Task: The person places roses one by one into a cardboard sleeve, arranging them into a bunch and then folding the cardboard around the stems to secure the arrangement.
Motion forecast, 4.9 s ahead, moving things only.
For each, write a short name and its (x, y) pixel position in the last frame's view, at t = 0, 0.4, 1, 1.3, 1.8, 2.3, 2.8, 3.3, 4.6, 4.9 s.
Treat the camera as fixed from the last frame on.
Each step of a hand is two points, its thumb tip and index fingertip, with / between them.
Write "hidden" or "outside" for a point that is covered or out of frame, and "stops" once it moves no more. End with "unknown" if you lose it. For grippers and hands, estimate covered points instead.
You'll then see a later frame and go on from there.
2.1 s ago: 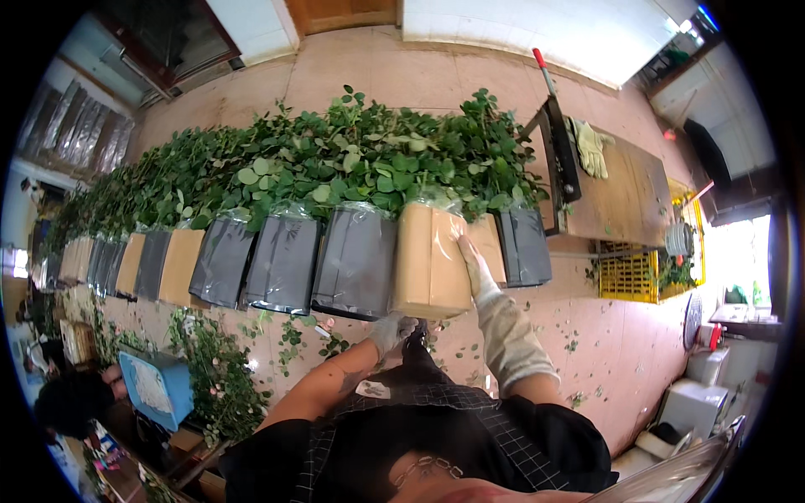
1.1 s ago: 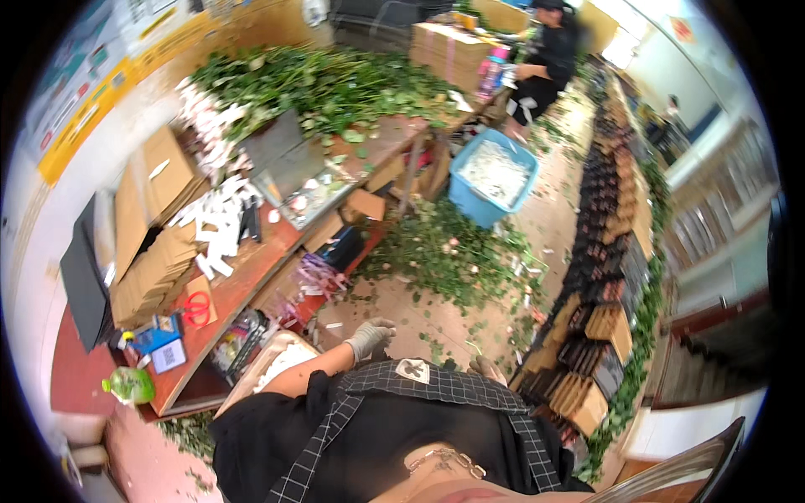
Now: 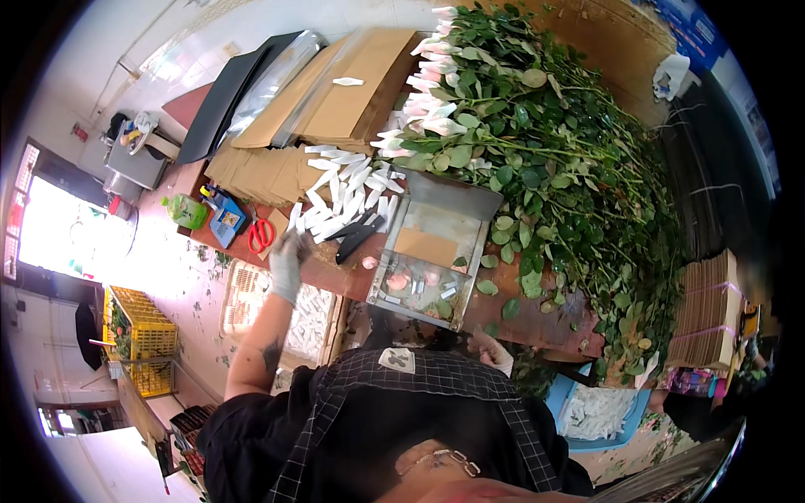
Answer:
large corrugated cardboard sheet: (287, 98) (283, 95) (306, 83) (314, 101) (298, 113) (301, 102) (304, 67) (434, 124) (439, 219) (440, 215)
handful of white foam nets: (322, 216) (322, 216) (322, 216) (322, 216) (322, 216) (322, 216) (322, 216) hidden (332, 214) (357, 205)
left hand: (295, 234)/(298, 233) (254, 140)/(260, 141) (317, 131)/(319, 133) (283, 164)/(285, 172) (317, 208)/(287, 193) (279, 149)/(272, 156) (291, 89)/(287, 74) (396, 114)/(375, 81) (346, 218)/(309, 202) (370, 218)/(357, 199)
right hand: (483, 351)/(480, 334) (486, 329)/(489, 309) (467, 301)/(458, 285) (469, 302)/(455, 281) (473, 285)/(462, 258) (458, 271)/(443, 248) (436, 202)/(453, 169) (477, 210)/(433, 162) (426, 264)/(417, 240) (427, 262)/(419, 239)

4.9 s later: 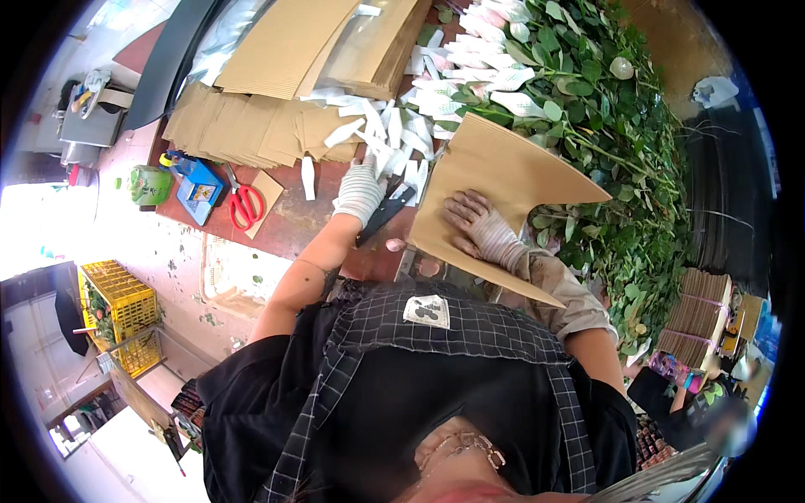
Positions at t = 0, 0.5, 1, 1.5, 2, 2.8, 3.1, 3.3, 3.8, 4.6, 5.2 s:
large corrugated cardboard sheet: (484, 195) (480, 201) (482, 200) (478, 203) (489, 194) (487, 197) (481, 202) (477, 204) (473, 202) (485, 198) (499, 188)
handful of white foam nets: (367, 161) (234, 247) hidden hidden hidden hidden hidden hidden hidden hidden hidden
handful of white foam nets: (402, 130) (402, 130) (397, 126) (393, 129) (202, 270) hidden hidden hidden hidden hidden hidden
handful of white foam nets: hidden hidden hidden (335, 168) (335, 168) (374, 167) (411, 131) (416, 130) (380, 128) (415, 162) (294, 239)
left hand: (383, 178)/(366, 152) (244, 265)/(218, 249) (431, 166)/(406, 112) (411, 154)/(409, 125) (244, 278)/(217, 265) (369, 186)/(357, 165) (410, 156)/(404, 132) (424, 147)/(417, 127) (372, 146)/(362, 123) (413, 174)/(394, 168) (324, 220)/(311, 205)

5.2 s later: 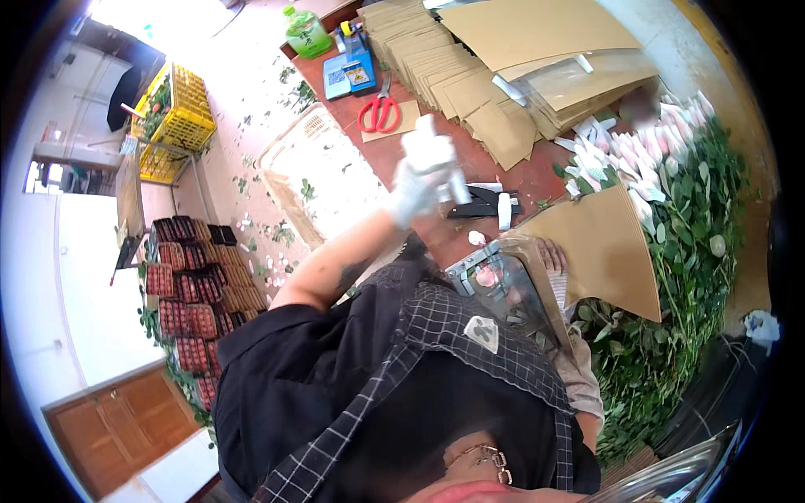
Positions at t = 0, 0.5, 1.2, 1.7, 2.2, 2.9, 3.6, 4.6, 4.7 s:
large corrugated cardboard sheet: (579, 251) (578, 252) (560, 243) (583, 233) (586, 228) (550, 256) (551, 262) (535, 263) (534, 264)
small cardboard strip: hidden (490, 123) (488, 124) (491, 117) (486, 132) (571, 295) (549, 262) (530, 264) (528, 265)
left hand: (443, 168)/(440, 150) (341, 165)/(337, 147) (451, 147)/(492, 120) (472, 113)/(487, 106) (460, 145)/(500, 113) (523, 233)/(533, 231) (511, 262)/(537, 247) (501, 263)/(530, 246) (497, 261)/(527, 248)
right hand: (525, 270)/(529, 246) (525, 270)/(532, 244) (556, 286)/(556, 275) (600, 290)/(597, 277) (597, 290)/(593, 272) (585, 290)/(572, 293) (549, 271)/(552, 270) (656, 259)/(658, 249) (641, 270)/(645, 261)

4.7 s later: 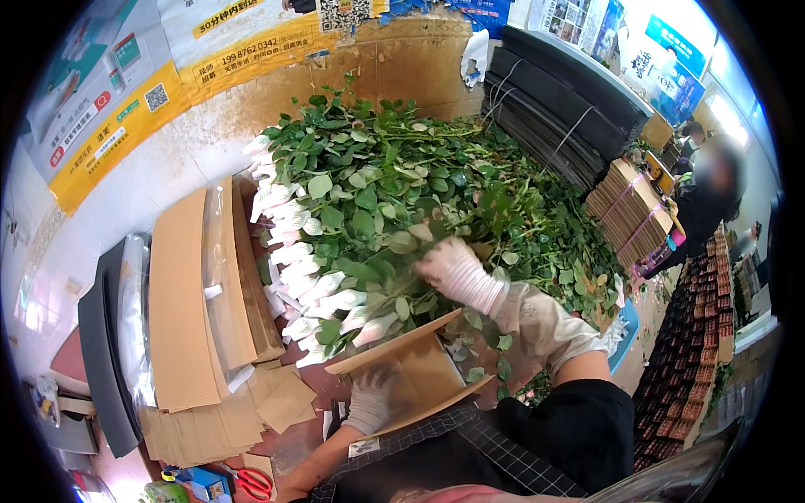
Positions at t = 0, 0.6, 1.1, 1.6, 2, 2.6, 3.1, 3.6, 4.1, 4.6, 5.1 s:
large corrugated cardboard sheet: (410, 375) (411, 384) (416, 392) (416, 384) (411, 373) (408, 384) (388, 397) (411, 385) (418, 384) (411, 380) (412, 393)
small cardboard strip: (410, 377) (411, 386) (405, 395) (406, 388) (399, 376) hidden hidden (390, 380) stops
pink rose with leafy stem: hidden hidden hidden (337, 177) (403, 129) (494, 325) (489, 344) (465, 379) (628, 201) (654, 229) (429, 396)
leafy rose in white foam net: hidden (286, 152) (312, 164) hidden hidden hidden hidden hidden hidden hidden hidden
white foam net sleeve: hidden hidden hidden hidden (363, 127) (489, 346) (476, 360) (435, 412) (421, 413) (410, 413) (400, 413)
left hand: (403, 407)/(394, 377) (407, 408)/(394, 378) (413, 411)/(398, 379) (412, 408)/(395, 377) (409, 403)/(391, 373) (418, 391)/(410, 358) (495, 387)/(484, 333) (387, 399)/(389, 383) (394, 405)/(384, 381) (384, 382)/(378, 375) (379, 417)/(368, 409)
right hand: (427, 276)/(419, 267) (302, 170)/(273, 156) (336, 155)/(326, 144) (339, 205)/(337, 202) (389, 138)/(393, 132) (503, 325)/(492, 307) (499, 328)/(474, 317) (500, 348)/(486, 342) (652, 191)/(648, 174) (664, 238)/(662, 212) (447, 389)/(449, 386)

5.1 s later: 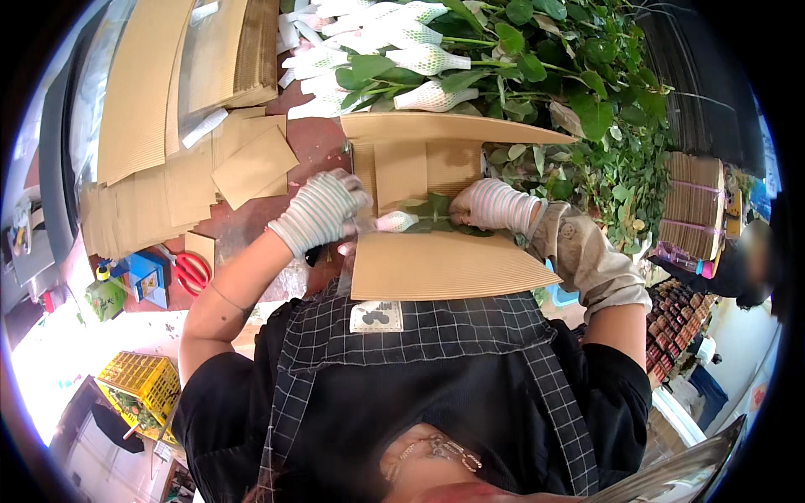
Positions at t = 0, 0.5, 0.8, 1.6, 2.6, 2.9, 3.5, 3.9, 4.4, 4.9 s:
large corrugated cardboard sheet: (421, 204) (421, 204) (421, 204) (418, 184) (421, 186) (424, 183) (420, 183) (416, 176) (406, 188) (412, 192)
leafy rose in white foam net: hidden hidden hidden (484, 16) (490, 3) (716, 78) (697, 162) outside hidden hidden
white foam net sleeve: (392, 223) (312, 203) (309, 195) (301, 172) stops
left hand: (365, 217)/(355, 202) (291, 210)/(278, 205) (350, 212)/(343, 193) (388, 227)/(393, 222) (385, 219)/(389, 215) (385, 222)/(391, 216) (382, 225)/(397, 213) (383, 222)/(386, 211) (385, 231)/(387, 224) (388, 226)/(394, 225)
right hand: (457, 218)/(458, 214) (455, 226)/(459, 222) (458, 221)/(461, 219) (550, 107)/(539, 71) (478, 8)/outside (689, 61)/(694, 51) (679, 123)/(670, 92) (473, 20)/(484, 4) unknown

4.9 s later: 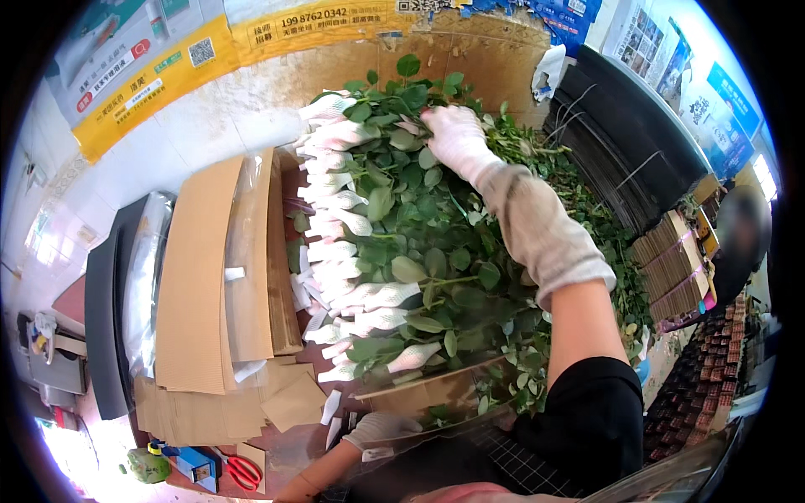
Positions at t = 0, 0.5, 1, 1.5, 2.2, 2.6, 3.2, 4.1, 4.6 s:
pink rose with leafy stem: hidden (417, 206) (417, 206) (491, 240) (633, 191) (501, 385) (441, 402) (433, 400) (433, 398)
white foam net sleeve: hidden (387, 266) (387, 266) (428, 247) (597, 160) (452, 402) (409, 416) (330, 407) (333, 408)
left hand: (410, 433)/(415, 431) (412, 434)/(412, 429) (413, 418)/(419, 416) (410, 432)/(411, 422) (406, 429)/(410, 421) (399, 431)/(403, 422) (407, 436)/(415, 426) (320, 426)/(316, 416) (370, 423)/(373, 409)
right hand: (428, 141)/(430, 128) (461, 223)/(449, 198) (441, 136)/(428, 128) (525, 233)/(525, 221) (597, 171)/(596, 167) (495, 375)/(479, 366) (440, 406)/(423, 399) (441, 406)/(431, 395) (434, 424)/(444, 416)

